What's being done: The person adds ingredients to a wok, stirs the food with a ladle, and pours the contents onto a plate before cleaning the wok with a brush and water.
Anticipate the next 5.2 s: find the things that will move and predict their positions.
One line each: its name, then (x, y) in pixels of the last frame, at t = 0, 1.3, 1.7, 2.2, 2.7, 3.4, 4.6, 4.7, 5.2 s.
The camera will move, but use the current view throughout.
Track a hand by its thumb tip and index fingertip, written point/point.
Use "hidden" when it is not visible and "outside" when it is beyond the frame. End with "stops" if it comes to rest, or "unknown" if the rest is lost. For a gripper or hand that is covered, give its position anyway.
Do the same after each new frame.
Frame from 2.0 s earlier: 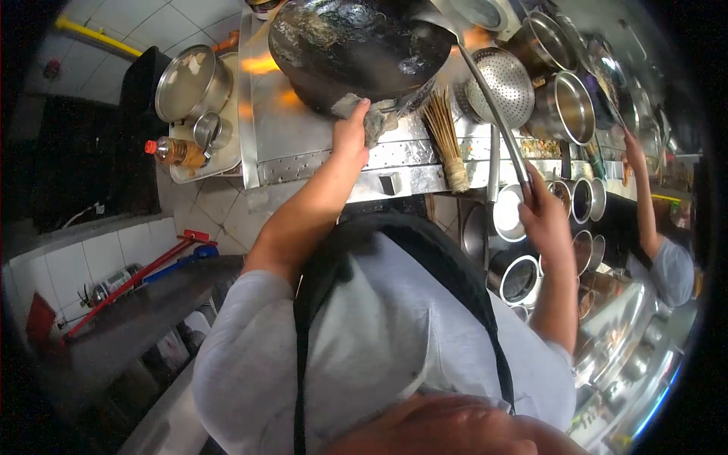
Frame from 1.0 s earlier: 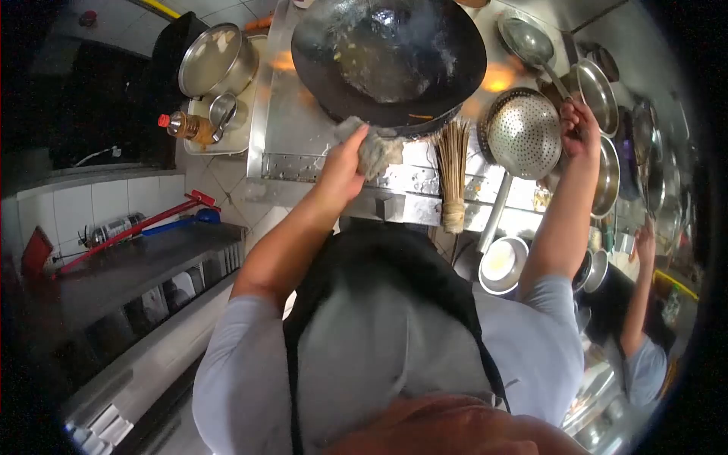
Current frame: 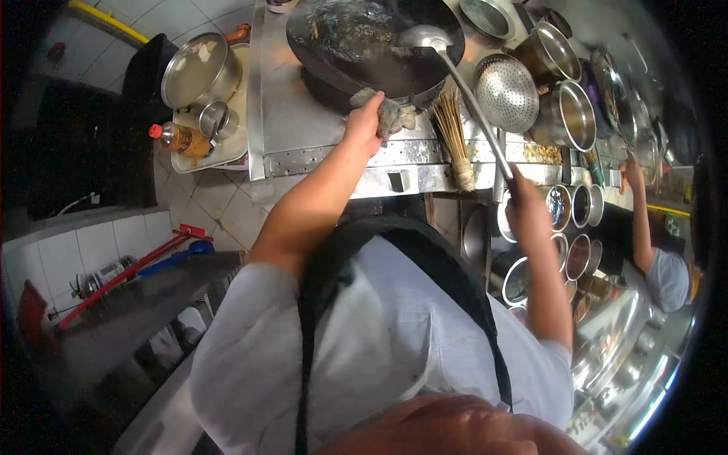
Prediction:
long steel ladle with wooden grip: (470, 100) (287, 110) stops
bamboo wok brush: (454, 142) (467, 144) (397, 67) (402, 22) (399, 22) (412, 61) (364, 54) (351, 46) (364, 47)
gray cloth: (387, 115) (371, 125) (389, 109) (385, 107) (381, 105) stops
left hand: (381, 89)/(386, 95) (365, 112)/(361, 108) (385, 97)/(393, 98) (380, 96)/(388, 101) (379, 91)/(385, 101) (376, 92)/(380, 97) stops
right hand: (513, 200)/(514, 161) (461, 180)/(480, 151) (428, 68)/(422, 63) (436, 35)/(430, 30) (427, 29)/(424, 24) (451, 56)/(434, 46) (390, 57)/(381, 49) (383, 56)/(375, 47) (404, 57)/(396, 47)

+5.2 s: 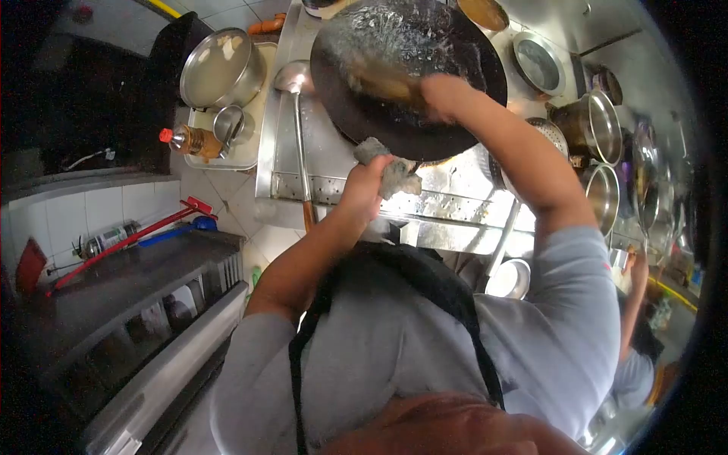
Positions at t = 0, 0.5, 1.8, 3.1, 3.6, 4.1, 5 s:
large black wok: (408, 77) (409, 78) (411, 78) (408, 125) (453, 138) (406, 90) (409, 84)
bamboo wok brush: (394, 86) (377, 97) (388, 98) (505, 120) (502, 116) (544, 47) (387, 107)
gray cloth: (390, 168) (392, 169) (392, 170) (362, 240) (441, 226) (383, 189) (390, 176)
left hand: (390, 153)/(393, 155) (390, 153)/(397, 157) (391, 157)/(396, 158) (375, 235)/(369, 224) (459, 243)/(429, 210) (389, 180)/(386, 173) (392, 157)/(389, 170)
right hand: (435, 111)/(429, 95) (424, 121)/(402, 90) (426, 118)/(426, 113) (500, 160)/(523, 129) (491, 157)/(511, 130) (534, 33)/(565, 34) (425, 147)/(409, 105)

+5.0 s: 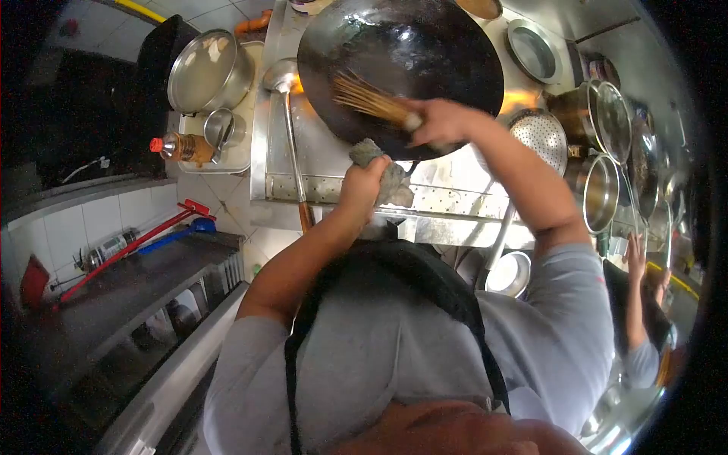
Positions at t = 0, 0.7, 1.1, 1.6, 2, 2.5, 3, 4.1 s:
bamboo wok brush: (379, 104) (466, 3) (469, 15) (469, 36) (423, 135) (509, 186) (489, 118) (489, 105)
gray cloth: (384, 174) (383, 174) (389, 178) (389, 180) (395, 187) (375, 228) stops
left hand: (385, 155)/(383, 167) (384, 151)/(384, 163) (385, 151)/(392, 164) (388, 153)/(386, 156) (390, 165)/(386, 160) (375, 229)/(373, 212) (375, 228)/(367, 213) (371, 226)/(357, 214)
right hand: (419, 144)/(401, 101) (447, 21)/outside (466, 47)/(483, 16) (471, 64)/(464, 39) (460, 151)/(438, 121) (478, 217)/(511, 196) (515, 127)/(515, 115) (519, 107)/(521, 95)

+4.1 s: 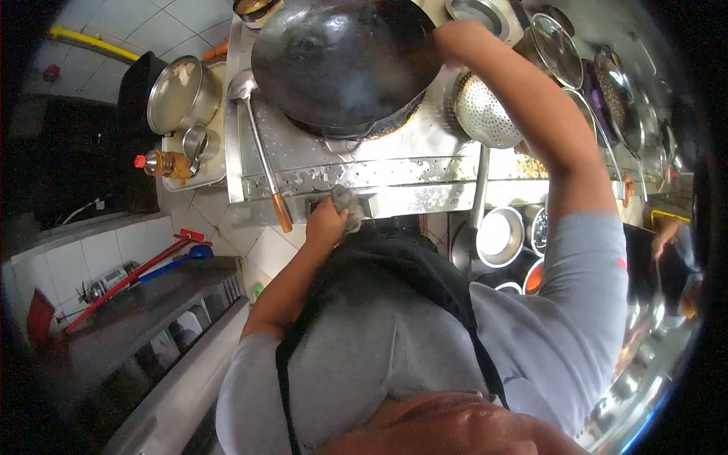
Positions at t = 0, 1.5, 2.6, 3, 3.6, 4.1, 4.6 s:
long steel ladle with wooden grip: (257, 144) (257, 144) (257, 144) (257, 142) (258, 143) (262, 144) (222, 153)
bamboo wok brush: (419, 56) hidden outside (330, 45) (467, 65) (422, 153) (429, 150)
left hand: (345, 207)/(330, 199) (278, 239)/(271, 237) (290, 231)/(284, 228) (288, 207)/(281, 203) (283, 222)/(277, 220) (283, 193)/(273, 195) (258, 218)/(251, 225)
right hand: (446, 48)/(446, 38) outside (423, 25)/(420, 4) (389, 60)/(367, 23) (439, 107)/(463, 93) (421, 188)/(425, 170) (427, 180)/(444, 151)

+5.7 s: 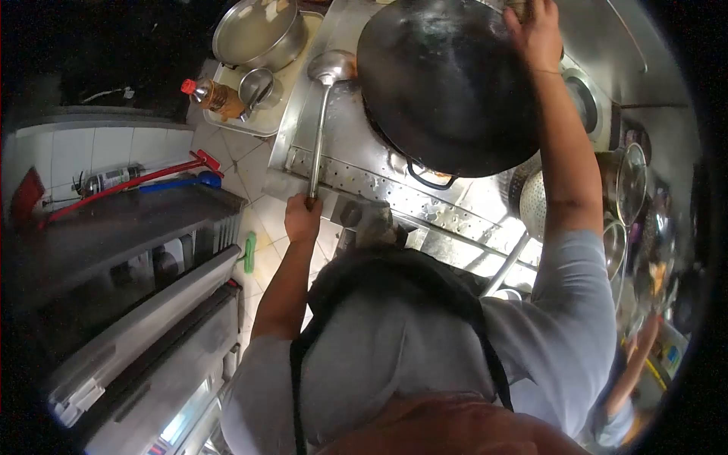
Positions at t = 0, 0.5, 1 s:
bamboo wok brush: (519, 8) (529, 11) (539, 14)
left hand: (318, 199)/(309, 196) (340, 196)/(333, 181) (441, 204)/(451, 189)
right hand: (518, 9)/outside outside (520, 22)/(553, 11)

